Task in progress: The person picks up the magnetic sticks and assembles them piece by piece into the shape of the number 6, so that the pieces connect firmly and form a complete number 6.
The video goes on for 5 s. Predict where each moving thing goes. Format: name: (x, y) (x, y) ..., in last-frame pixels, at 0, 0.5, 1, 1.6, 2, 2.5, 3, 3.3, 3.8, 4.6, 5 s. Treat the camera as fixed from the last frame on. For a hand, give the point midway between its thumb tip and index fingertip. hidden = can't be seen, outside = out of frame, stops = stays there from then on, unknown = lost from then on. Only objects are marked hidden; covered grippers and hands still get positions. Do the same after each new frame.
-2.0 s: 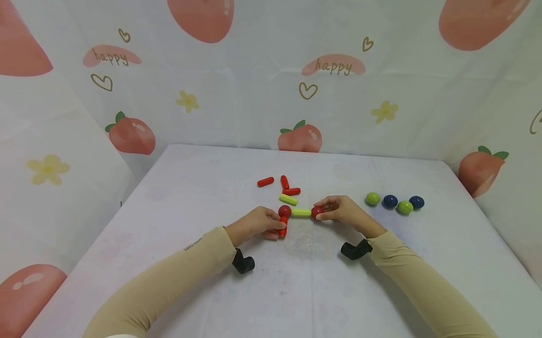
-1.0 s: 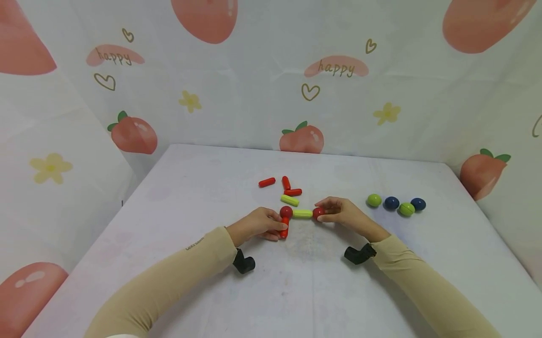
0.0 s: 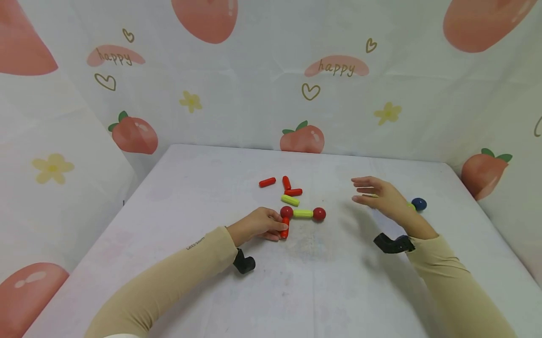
green magnetic ball: (374, 200) (374, 200) (372, 200) (368, 203) (368, 203) (368, 203) (367, 196) (363, 196) (348, 200) (318, 220) (305, 231)
right hand: (351, 190) (375, 181) (370, 192) (363, 202) (364, 203) (363, 202) (362, 195) (358, 195) (344, 199) (312, 221) (300, 233)

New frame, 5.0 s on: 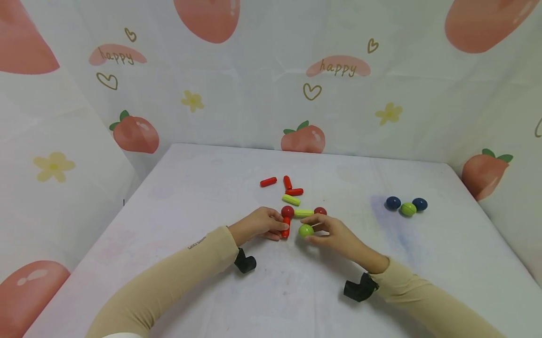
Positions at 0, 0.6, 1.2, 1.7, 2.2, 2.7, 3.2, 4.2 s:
green magnetic ball: (306, 231) (294, 241) (289, 245) (285, 244) stops
right hand: (302, 233) (291, 243) (288, 247) (285, 246) (283, 246) stops

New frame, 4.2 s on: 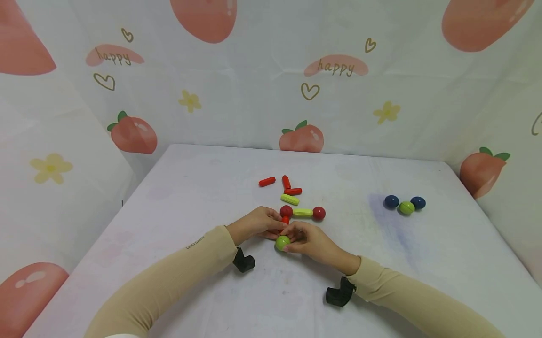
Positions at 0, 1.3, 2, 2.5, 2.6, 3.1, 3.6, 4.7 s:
left hand: (284, 227) (281, 223) (263, 172) (265, 180) (265, 181) (266, 183) (265, 184) (264, 188)

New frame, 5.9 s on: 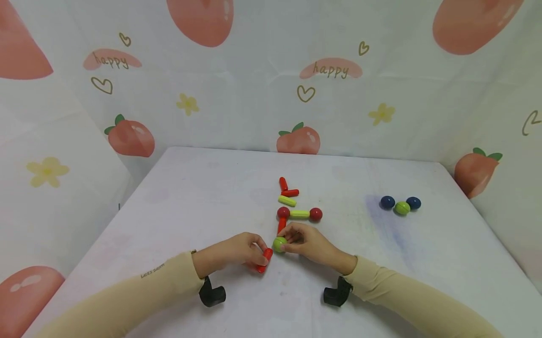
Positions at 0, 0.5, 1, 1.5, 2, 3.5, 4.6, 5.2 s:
red magnetic stick: (265, 260) (273, 268) (276, 266) stops
left hand: (265, 261) (273, 268) (275, 265) (275, 263) (275, 263) (269, 252) (271, 243) (273, 245)

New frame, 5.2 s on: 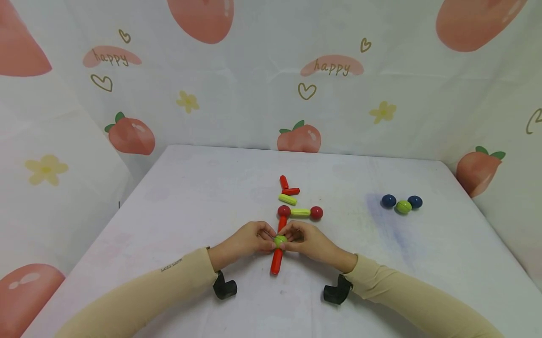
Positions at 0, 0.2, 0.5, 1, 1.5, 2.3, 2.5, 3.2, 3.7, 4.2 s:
green magnetic ball: (403, 207) (403, 207) (403, 207) (403, 207) (403, 207) hidden hidden (401, 212) (398, 215) (397, 217)
right hand: (277, 243) (277, 243) (277, 243) (277, 243) (301, 217) (376, 176) (382, 180) (380, 197) (381, 197) (383, 191)

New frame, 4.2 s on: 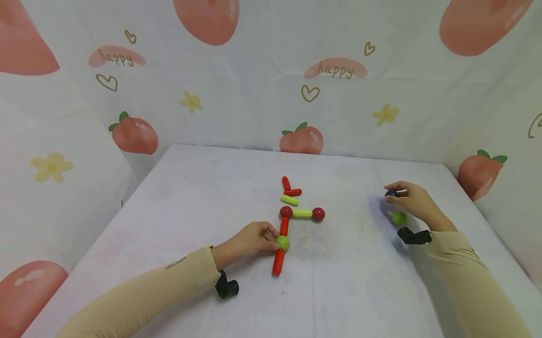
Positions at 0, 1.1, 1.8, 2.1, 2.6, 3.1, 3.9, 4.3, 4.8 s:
dark blue magnetic ball: (391, 195) (343, 206) (291, 261) (283, 279) (279, 283) stops
right hand: (385, 193) (337, 209) (285, 265) (279, 281) (275, 288) stops

